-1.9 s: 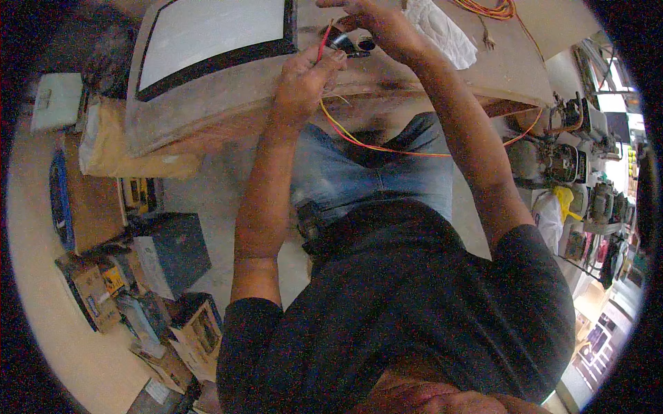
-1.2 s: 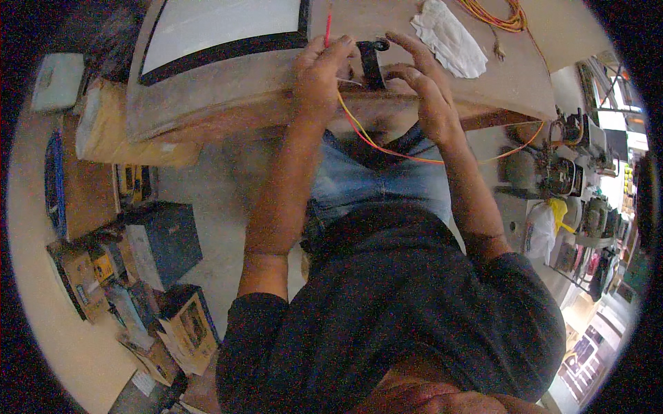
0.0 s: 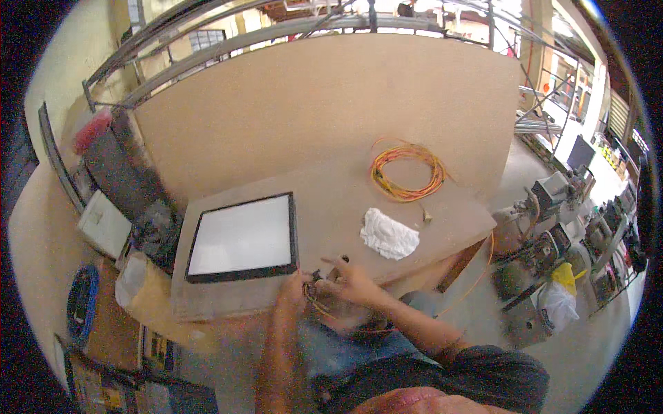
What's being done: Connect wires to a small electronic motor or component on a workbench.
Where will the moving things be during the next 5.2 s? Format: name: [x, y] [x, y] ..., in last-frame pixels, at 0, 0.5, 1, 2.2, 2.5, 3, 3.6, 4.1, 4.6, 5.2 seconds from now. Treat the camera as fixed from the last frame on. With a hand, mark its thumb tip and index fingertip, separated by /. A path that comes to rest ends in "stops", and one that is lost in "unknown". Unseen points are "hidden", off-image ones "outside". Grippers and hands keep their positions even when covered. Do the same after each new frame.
black electrical tape roll: [316, 277] [332, 267] hidden [336, 273] [344, 274] [333, 263] [339, 280] [330, 270] [335, 281] [333, 270]
red and yellow wire bundle: [313, 300] [315, 297] [321, 303] [326, 297] [329, 301] [320, 299] [320, 301] [327, 311] [323, 300] [326, 304]
left hand: [304, 273]/[314, 274] [322, 265]/[319, 269] [331, 271]/[321, 275] [319, 263]/[324, 261] [326, 271]/[332, 275] [324, 267]/[327, 271] [316, 267]/[320, 270] [325, 275]/[328, 278] [318, 267]/[323, 270] [322, 269]/[326, 272]
right hand: [326, 282]/[326, 255] [327, 272]/[324, 266] [338, 275]/[340, 277] [336, 273]/[336, 274] [343, 272]/[342, 270] [337, 263]/[330, 261] [350, 261]/[341, 251] [364, 254]/[342, 245] [358, 272]/[343, 261] [383, 251]/[346, 250]

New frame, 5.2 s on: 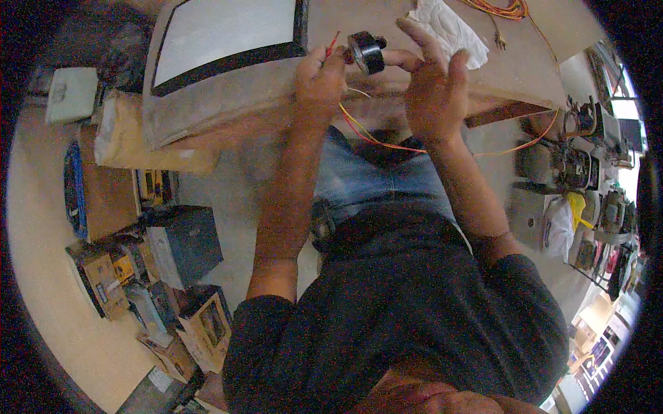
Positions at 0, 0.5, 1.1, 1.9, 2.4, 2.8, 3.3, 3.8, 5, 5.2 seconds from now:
black electrical tape roll: [366, 53] [364, 46] [371, 79] [352, 70] [352, 52] [359, 66] [357, 55] [359, 57] [341, 34] [356, 21]
red and yellow wire bundle: [340, 105] [330, 98] [339, 103] [334, 100] [335, 97] [340, 107] [333, 99] [335, 95] [332, 118] [346, 118]
left hand: [341, 51]/[346, 57] [330, 50]/[338, 64] [338, 48]/[344, 54] [331, 54]/[336, 67] [333, 52]/[338, 56] [344, 61]/[343, 58] [339, 49]/[343, 60] [344, 47]/[346, 53] [343, 62]/[337, 66] [351, 50]/[342, 59]
right hand: [466, 49]/[392, 27] [393, 37]/[370, 15] [410, 56]/[380, 46] [374, 42]/[358, 35] [364, 64]/[365, 44] [368, 57]/[369, 45] [357, 55]/[353, 50] [357, 44]/[356, 45] outside/[334, 5] outside

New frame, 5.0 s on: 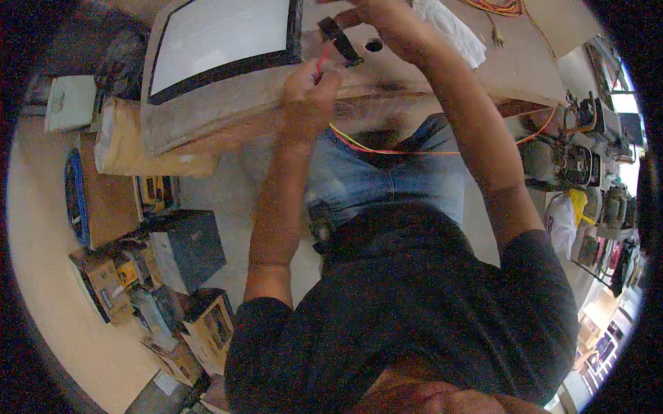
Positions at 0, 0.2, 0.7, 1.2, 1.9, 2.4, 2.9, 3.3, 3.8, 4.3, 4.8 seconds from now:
black electrical tape roll: [338, 38] [352, 24] [356, 52] [357, 71] [339, 91] [350, 74] [347, 74] [326, 35] [333, 47] [332, 39] [324, 59]
red and yellow wire bundle: [330, 124] [345, 124] [352, 121] [333, 101] [319, 102] [327, 111] [319, 112] [320, 115] [337, 99] [321, 105] [337, 106]
left hand: [340, 66]/[334, 70] [348, 54]/[340, 63] [342, 47]/[340, 55] [343, 55]/[344, 58] [317, 59]/[327, 59] [321, 72]/[324, 64] [324, 62]/[331, 64] [334, 64]/[332, 70] [319, 48]/[324, 53] [333, 57]/[335, 63] [320, 45]/[338, 48]
right hand: outside/[330, 8] outside [368, 55]/[365, 40] [363, 73]/[358, 61] [331, 89]/[332, 82] [347, 70]/[344, 69] [348, 70]/[333, 56] [330, 28]/[310, 9] [342, 74]/[342, 28] [346, 17]/outside [337, 66]/[313, 43]

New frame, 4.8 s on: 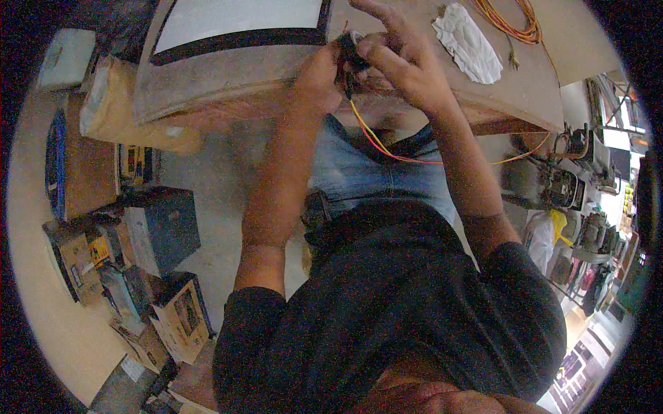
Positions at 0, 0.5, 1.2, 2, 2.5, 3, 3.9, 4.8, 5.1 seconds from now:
black electrical tape roll: [354, 51] [360, 72] [349, 68] [364, 71] [369, 67] [378, 16] [355, 12] [369, 49] [368, 76]
red and yellow wire bundle: [350, 100] [344, 101] [333, 104] [335, 109] [347, 95] [349, 100] [346, 97] [347, 96] [351, 92]
left hand: [344, 36]/[362, 42] [351, 43]/[364, 49] [353, 45]/[350, 55] [336, 62]/[344, 57] [356, 48]/[359, 57] [367, 51]/[366, 63] [343, 49]/[354, 55] [341, 39]/[357, 48] [342, 35]/[347, 40]
right hand: [367, 60]/[344, 32] [377, 69]/[372, 33] [352, 59]/[351, 57] [361, 58]/[357, 53] [369, 57]/[362, 55] [399, 12]/outside [375, 5]/outside [386, 62]/[379, 28] [386, 96]/[384, 51]

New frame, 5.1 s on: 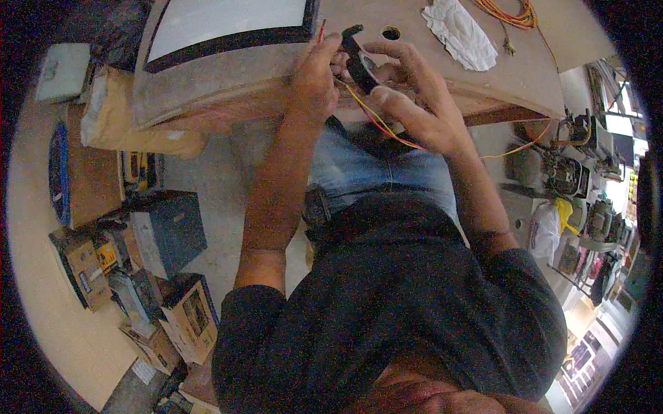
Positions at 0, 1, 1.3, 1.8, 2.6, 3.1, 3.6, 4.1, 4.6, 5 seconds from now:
black electrical tape roll: [363, 72] [354, 27] [349, 21] [351, 26] [355, 30] [366, 65] [325, 81] [337, 60] [379, 55] [411, 54]
red and yellow wire bundle: [349, 89] [337, 106] [336, 108] [335, 109] [343, 104] [341, 99] [319, 123] [311, 103] [305, 90] [312, 95]
left hand: [337, 34]/[342, 38] [346, 58]/[351, 54] [351, 60]/[350, 52] [349, 54]/[352, 58] [335, 46]/[349, 50] [335, 43]/[357, 48] [325, 71]/[313, 63] [323, 37]/[318, 44] [329, 31]/[334, 22] [338, 35]/[332, 35]
right hand: [381, 91]/[376, 47] outside outside outside outside [357, 71]/[362, 41] [329, 87]/[331, 73] [339, 62]/[339, 57] [341, 54]/[349, 63] [351, 80]/[346, 78]

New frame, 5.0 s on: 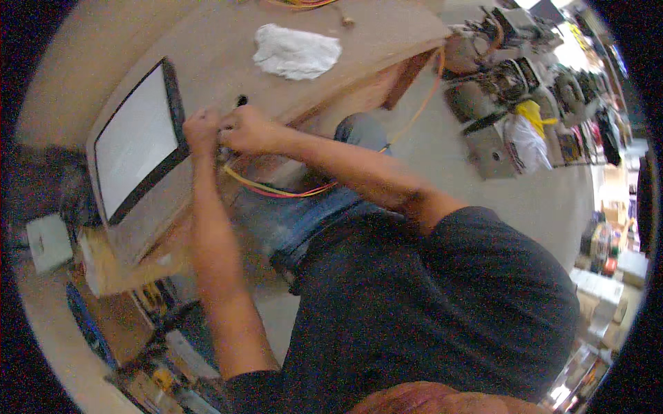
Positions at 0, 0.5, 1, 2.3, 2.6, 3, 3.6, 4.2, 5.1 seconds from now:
black electrical tape roll: [258, 93] [286, 71] [293, 54] [285, 53] [288, 64] [293, 60] hidden hidden hidden
red and yellow wire bundle: [226, 167] [232, 155] [232, 160] [241, 165] [238, 160] [241, 155] [243, 152] [231, 153] [234, 156]
left hand: [217, 109]/[215, 112] [192, 99]/[205, 106] [190, 106]/[196, 112] [204, 107]/[210, 116] [205, 105]/[211, 116] [205, 106]/[211, 110] [215, 108]/[223, 109] [213, 110]/[221, 114] [226, 116]/[234, 118]
right hand: [223, 145]/[224, 144] [288, 74]/[283, 68] [286, 61]/[289, 45] [280, 47]/[280, 40] [286, 57]/[281, 28] [294, 50]/[297, 33] [220, 112]/[225, 102] [230, 104]/[226, 94] [230, 105]/[242, 110]

